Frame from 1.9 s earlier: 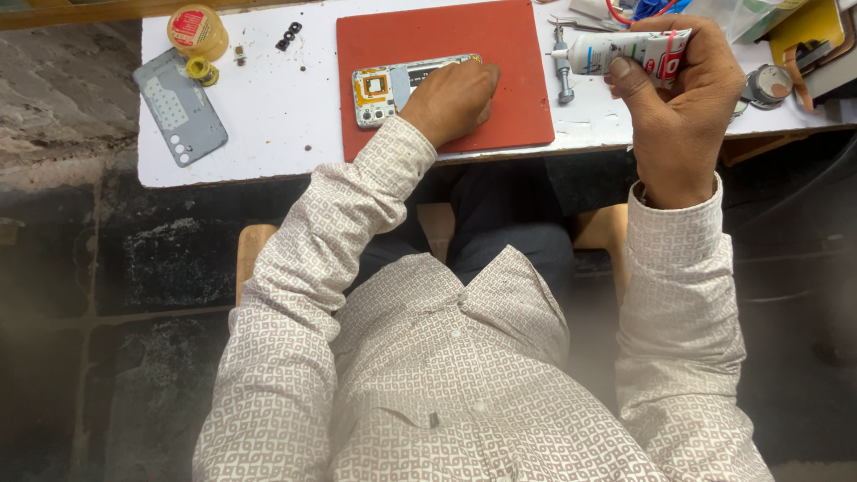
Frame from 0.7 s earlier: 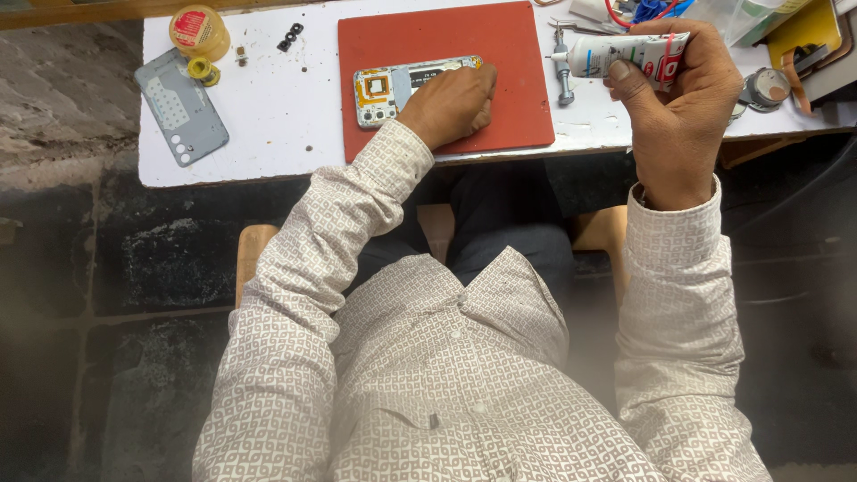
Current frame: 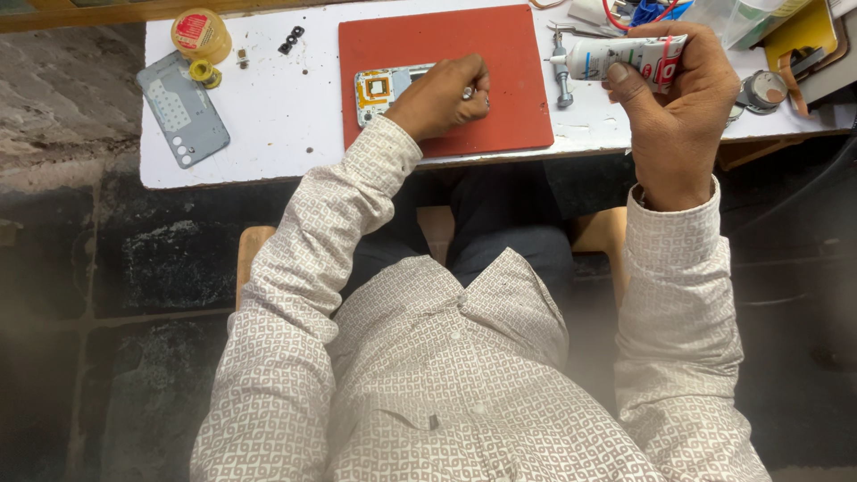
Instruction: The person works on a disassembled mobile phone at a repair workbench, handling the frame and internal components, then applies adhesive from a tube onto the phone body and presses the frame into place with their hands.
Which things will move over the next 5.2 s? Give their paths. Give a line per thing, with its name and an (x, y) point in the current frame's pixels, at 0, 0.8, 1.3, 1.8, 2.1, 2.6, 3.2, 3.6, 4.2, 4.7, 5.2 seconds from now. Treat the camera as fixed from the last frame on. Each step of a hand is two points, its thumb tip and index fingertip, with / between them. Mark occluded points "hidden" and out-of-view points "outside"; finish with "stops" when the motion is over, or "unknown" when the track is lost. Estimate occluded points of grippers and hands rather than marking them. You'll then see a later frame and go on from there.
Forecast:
white and red adhesive tube: (624, 60) (603, 69) (605, 68) (608, 67) (608, 67) (611, 67) (610, 68) (608, 67) (581, 73) (560, 86) (543, 92)
left hand: (477, 98)/(475, 94) (485, 113)/(480, 108) (489, 115)/(483, 111) (489, 117)/(477, 102) (489, 117)/(482, 108) (489, 118)/(475, 116) (490, 115)/(482, 110) (490, 114)/(481, 108) (495, 106)/(495, 86) (498, 89)/(490, 85) (496, 85)/(489, 86)
right hand: (606, 63)/(634, 36) (592, 77)/(608, 57) (593, 71)/(611, 49) (594, 68)/(614, 46) (595, 69)/(616, 47) (596, 69)/(618, 46) (595, 70)/(618, 47) (596, 73)/(615, 50) (571, 77)/(585, 51) (550, 89)/(563, 73) (533, 98)/(548, 78)

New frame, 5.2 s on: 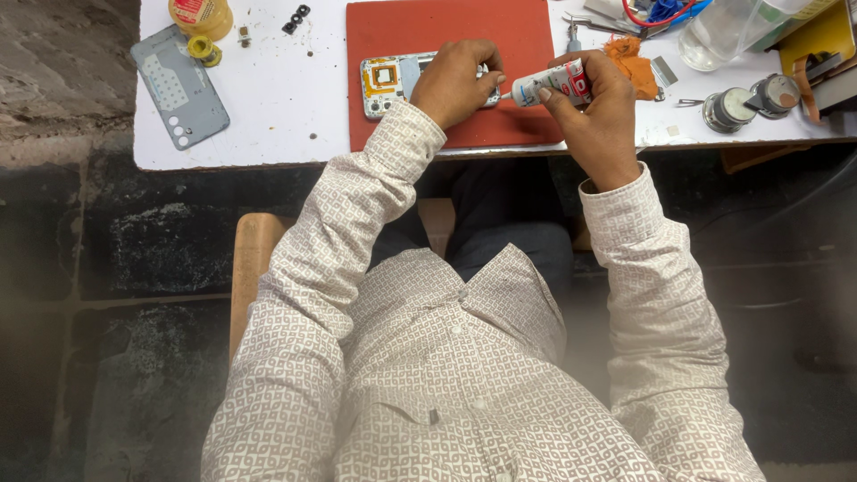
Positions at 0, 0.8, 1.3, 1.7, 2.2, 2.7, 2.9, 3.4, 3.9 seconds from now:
white and red adhesive tube: (550, 86) (548, 84) (544, 82) (543, 84) (584, 65) (453, 148) (440, 168) (469, 182) (479, 197)
small white tube cap: hidden hidden hidden hidden hidden hidden (480, 145) (494, 119) (521, 134)
left hand: (501, 77)/(495, 77) (503, 78)/(495, 78) (503, 79)/(495, 78) (503, 78)/(495, 77) (503, 59)/(494, 54) (453, 108)/(465, 88) (437, 127)/(468, 94) (480, 153)/(478, 110) (483, 166)/(485, 146)
right hand: (540, 91)/(556, 71) (540, 88)/(554, 68) (537, 85)/(550, 66) (537, 87)/(549, 67) (574, 69)/(593, 42) (474, 156)/(475, 131) (479, 147)/(483, 129) (495, 129)/(499, 115) (525, 139)/(524, 123)

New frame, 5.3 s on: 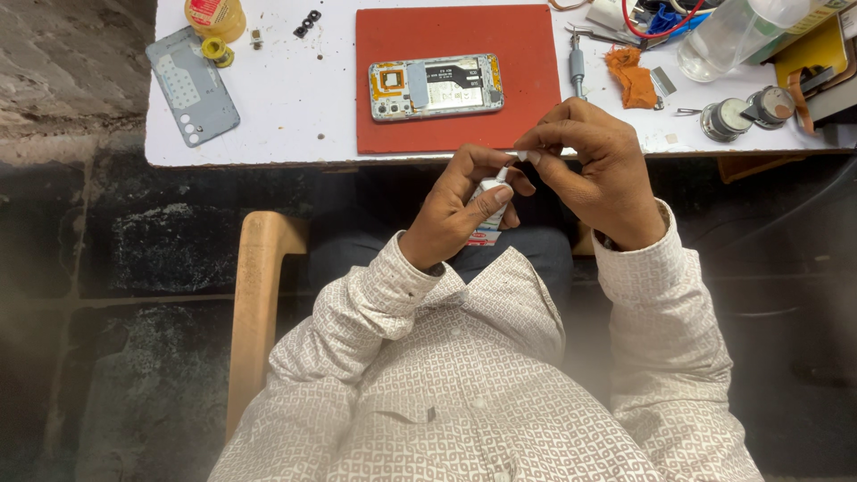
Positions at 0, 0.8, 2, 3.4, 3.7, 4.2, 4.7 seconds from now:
left hand: (504, 191)/(511, 161) (505, 190)/(511, 162) (506, 194)/(510, 164) (507, 192)/(513, 162) (508, 192)/(513, 163) (507, 193)/(512, 167) (512, 203)/(515, 183)
right hand: (531, 155)/(524, 143) (534, 153)/(525, 143) (541, 158)/(524, 149) (540, 151)/(527, 145) (540, 151)/(529, 144) (532, 153)/(524, 142) (527, 172)/(517, 167)

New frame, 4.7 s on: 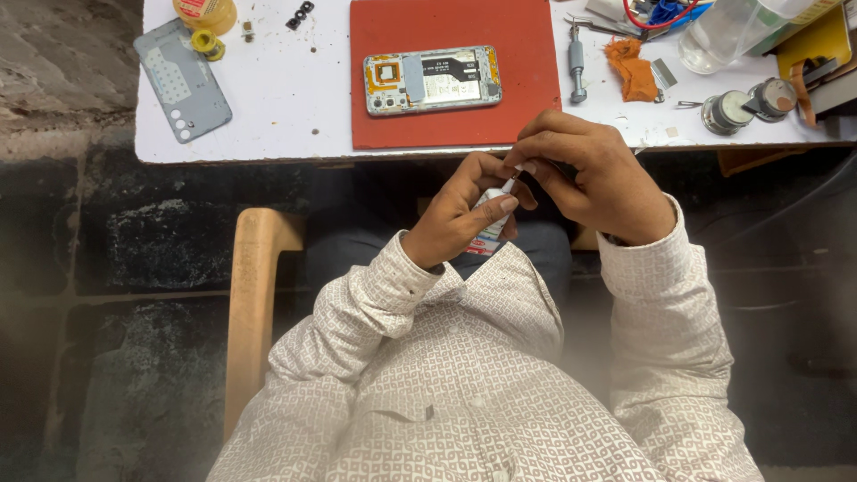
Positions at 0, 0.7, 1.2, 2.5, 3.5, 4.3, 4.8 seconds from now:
white and red adhesive tube: (490, 220) (485, 216) (476, 208) (768, 56) (751, 74) stops
small white tube cap: (521, 166) (512, 169) (503, 170) hidden hidden hidden hidden
left hand: (510, 198)/(513, 177) (507, 201)/(499, 146) (505, 202)/(484, 111) (390, 134)/(372, 101) (395, 130)/(379, 93) (395, 130)/(378, 92) (459, 105)/(467, 77)
right hand: (526, 166)/(515, 162) (515, 181)/(511, 166) (499, 175)/(513, 176) (792, 39)/(805, 50) (544, 106)/(512, 85) (545, 105)/(514, 87) (533, 109)/(510, 98)

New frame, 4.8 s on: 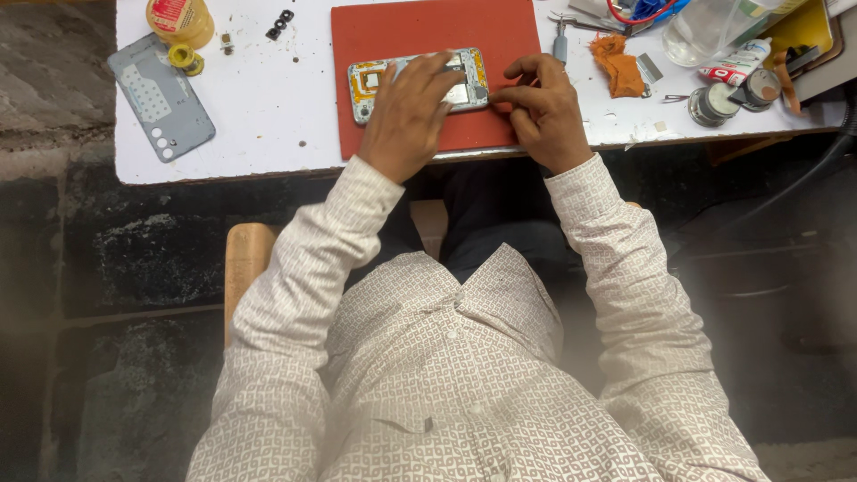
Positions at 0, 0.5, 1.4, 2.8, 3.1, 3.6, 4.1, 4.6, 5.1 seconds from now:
left hand: (445, 105)/(453, 78) (458, 98)/(479, 77) (458, 101)/(477, 92) (453, 101)/(475, 80) (455, 98)/(476, 77) (459, 103)/(477, 95) (457, 108)/(470, 98) (463, 108)/(461, 50) (465, 109)/(465, 51)
right hand: (520, 106)/(496, 96) (517, 103)/(497, 92) (510, 107)/(495, 100) (502, 109)/(489, 98) (506, 109)/(494, 101) (512, 103)/(506, 105) (508, 111)/(504, 113) (500, 122)/(499, 125) (512, 110)/(498, 96)

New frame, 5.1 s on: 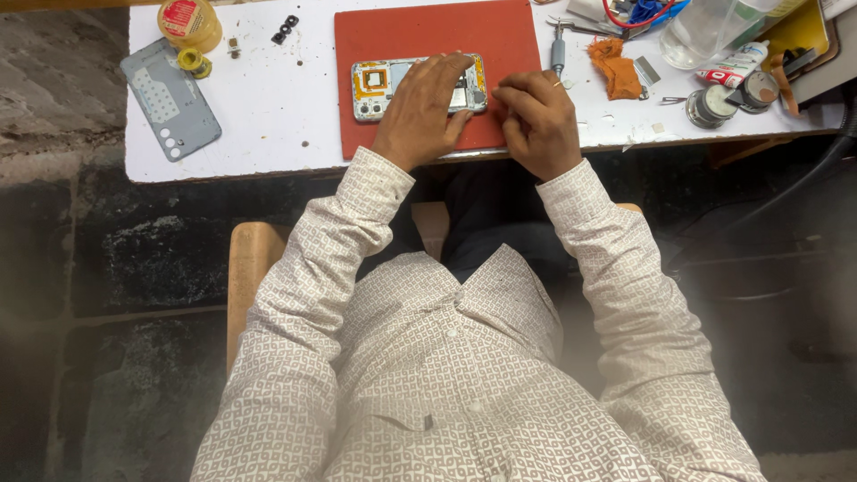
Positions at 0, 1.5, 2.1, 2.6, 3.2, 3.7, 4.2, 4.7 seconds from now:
left hand: (468, 113)/(468, 57) (467, 110)/(468, 54) (471, 111)/(481, 88) (466, 111)/(478, 101) (470, 113)/(466, 91) (471, 113)/(466, 85) (471, 113)/(464, 86) (459, 109)/(465, 98)
right hand: (514, 114)/(499, 100) (503, 120)/(502, 124) (526, 106)/(510, 90) (520, 109)/(509, 94) (508, 114)/(498, 98) (502, 115)/(490, 101) (497, 111)/(488, 102) (517, 105)/(506, 92)

